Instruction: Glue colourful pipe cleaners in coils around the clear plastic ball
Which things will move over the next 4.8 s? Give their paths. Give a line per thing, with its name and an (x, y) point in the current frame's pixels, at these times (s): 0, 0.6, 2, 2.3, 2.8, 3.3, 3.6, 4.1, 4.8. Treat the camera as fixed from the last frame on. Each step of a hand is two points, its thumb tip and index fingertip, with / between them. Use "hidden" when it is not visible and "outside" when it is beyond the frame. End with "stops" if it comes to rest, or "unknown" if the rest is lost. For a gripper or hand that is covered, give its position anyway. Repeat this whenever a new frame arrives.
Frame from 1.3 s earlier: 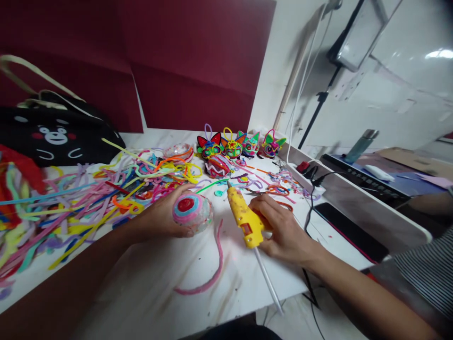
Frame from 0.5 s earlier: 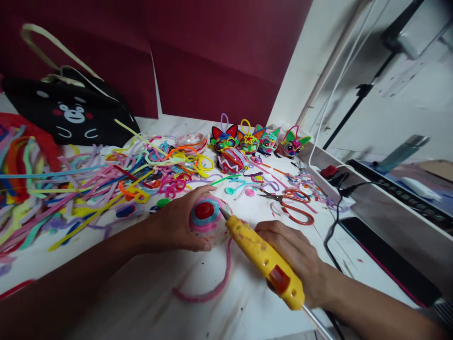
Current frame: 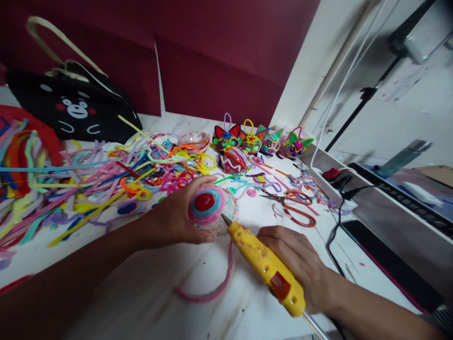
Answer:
clear plastic ball with coloured coils: (212, 210) (214, 214) (215, 216) (216, 218) (216, 218) (215, 220) (215, 220) (214, 219) (208, 217)
yellow hot glue gun: (265, 264) (264, 270) (262, 273) (260, 275) (260, 277) (258, 280) (259, 281) (262, 275) (271, 267)
left hand: (213, 237)/(215, 179) (215, 240)/(219, 181) (215, 241)/(225, 196) (215, 246)/(227, 196) (216, 249)/(225, 198) (216, 255)/(227, 203) (217, 254)/(226, 202) (215, 252)/(225, 201) (211, 244)/(219, 198)
right hand: (273, 277)/(256, 252) (278, 290)/(254, 256) (276, 292)/(252, 260) (271, 292)/(252, 263) (271, 296)/(251, 263) (270, 295)/(251, 265) (272, 294)/(251, 264) (271, 292)/(254, 260) (281, 280)/(258, 254)

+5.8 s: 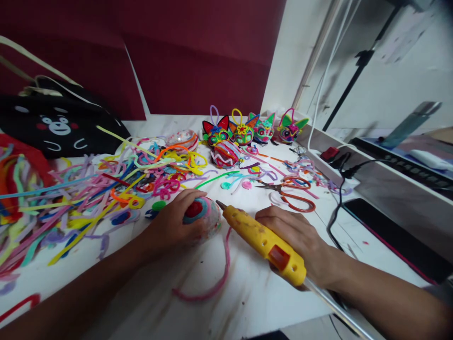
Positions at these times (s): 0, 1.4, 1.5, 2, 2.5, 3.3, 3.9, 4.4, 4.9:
clear plastic ball with coloured coils: (202, 216) (201, 215) (201, 216) (200, 215) (199, 214) (190, 213) stops
yellow hot glue gun: (263, 243) (258, 247) (257, 252) (253, 286) stops
pink pipe cleaner: (222, 281) (222, 281) (222, 281) (219, 274) (205, 262) (216, 229) (237, 208) (236, 244) (229, 261)
left hand: (205, 217)/(206, 196) (201, 238)/(205, 199) (200, 238)/(205, 195) (202, 237)/(204, 185) (199, 238)/(204, 185) (200, 219)/(216, 218) (195, 211)/(204, 209) (209, 242)/(216, 239) (219, 255)/(228, 252)
right hand: (264, 251)/(254, 239) (271, 245)/(262, 231) (277, 248)/(262, 232) (235, 227)/(232, 226) (230, 229)/(235, 233) (248, 199)/(256, 196) (295, 186)/(300, 180) (286, 251)/(274, 238) (232, 273)/(242, 282)

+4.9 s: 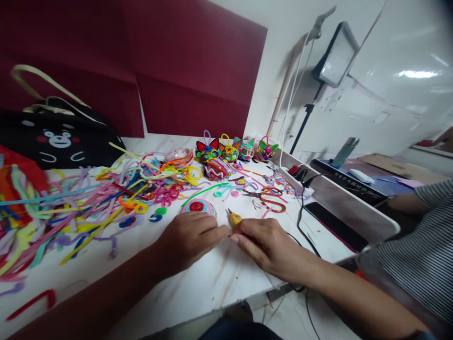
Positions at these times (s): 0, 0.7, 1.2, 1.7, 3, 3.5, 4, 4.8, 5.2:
pink pipe cleaner: (230, 233) (228, 224) (224, 224) (223, 223) (238, 214) (218, 218) (213, 218) stops
left hand: (222, 234)/(227, 234) (223, 223)/(223, 228) (216, 219)/(217, 232) unknown
right hand: (233, 237)/(238, 249) (239, 229)/(235, 233) (232, 229)/(228, 233) (232, 226)/(227, 236) (239, 210)/(235, 214) (220, 213)/(222, 221) (215, 214)/(217, 222) stops

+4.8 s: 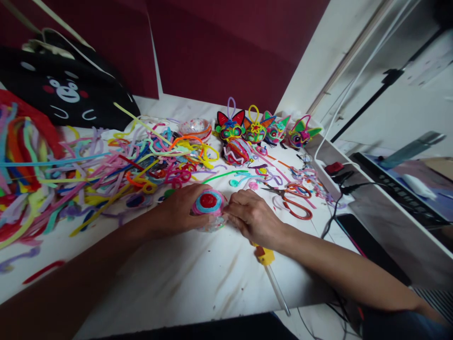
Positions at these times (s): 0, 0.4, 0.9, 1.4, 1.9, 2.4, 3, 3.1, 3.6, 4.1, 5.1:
pink pipe cleaner: (224, 212) (224, 209) (226, 208) (227, 202) (225, 204) (226, 203) (226, 203) (226, 203) (226, 204) (228, 206) (222, 203)
left hand: (214, 216)/(214, 200) (212, 215)/(213, 200) (210, 215)/(214, 197) (210, 215)/(215, 199) (212, 214)/(215, 199) (211, 216)/(215, 201) (211, 214)/(206, 189) (211, 213)/(206, 186) (212, 214)/(208, 193) (217, 220)/(211, 199) (204, 222)/(211, 195)
right hand: (225, 213)/(223, 218) (224, 213)/(225, 220) (227, 212)/(229, 213) (230, 207)/(228, 208) (232, 206)/(227, 210) (229, 205)/(228, 209) (228, 205)/(227, 208) (228, 205)/(227, 208) (229, 205)/(227, 208) (231, 206)/(230, 210) (219, 205)/(222, 208)

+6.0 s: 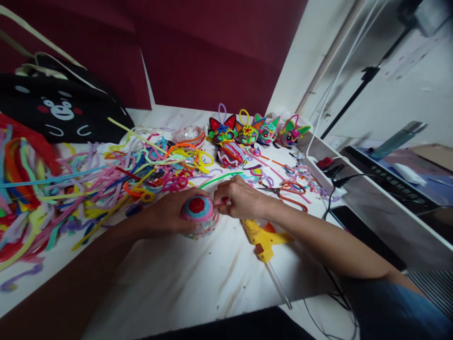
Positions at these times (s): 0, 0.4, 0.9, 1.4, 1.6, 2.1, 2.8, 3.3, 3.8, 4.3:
clear plastic ball with coloured coils: (199, 214) (200, 213) (199, 214) (197, 214) (198, 214) (198, 215) (210, 214) stops
yellow hot glue gun: (260, 239) (260, 239) (260, 239) (260, 239) (260, 239) (256, 234) (265, 250) (245, 271) (240, 262) (238, 261)
pink pipe cleaner: (215, 208) (216, 206) (216, 206) (219, 209) (239, 219) stops
left hand: (202, 226)/(209, 202) (205, 229)/(210, 197) (198, 229)/(204, 204) (196, 227)/(205, 203) (194, 226)/(204, 203) (185, 237)/(202, 203) (211, 235)/(209, 197) (202, 219)/(209, 197) (205, 224)/(210, 197) (205, 223)/(210, 197)
right hand: (218, 209)/(220, 212) (219, 208)/(219, 212) (218, 210)/(218, 211) (220, 213)/(218, 209) (241, 214)/(234, 209) (270, 241)/(258, 228) (270, 265)/(264, 245) (258, 282)/(241, 253) (252, 265)/(238, 248) (248, 265)/(238, 251)

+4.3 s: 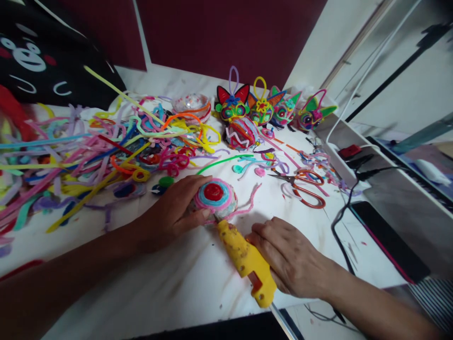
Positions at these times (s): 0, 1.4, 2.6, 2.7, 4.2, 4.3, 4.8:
yellow hot glue gun: (246, 259) (251, 261) (265, 262) (276, 256) (301, 273) stops
pink pipe cleaner: (246, 209) (246, 209) (246, 209) (246, 209) (232, 219) (232, 219) (232, 213)
right hand: (259, 265)/(245, 245) (263, 263)/(252, 249) (278, 268)/(261, 247) (288, 267)/(270, 243) (234, 221)/(240, 224) (233, 216)/(239, 221) (232, 214)/(237, 218)

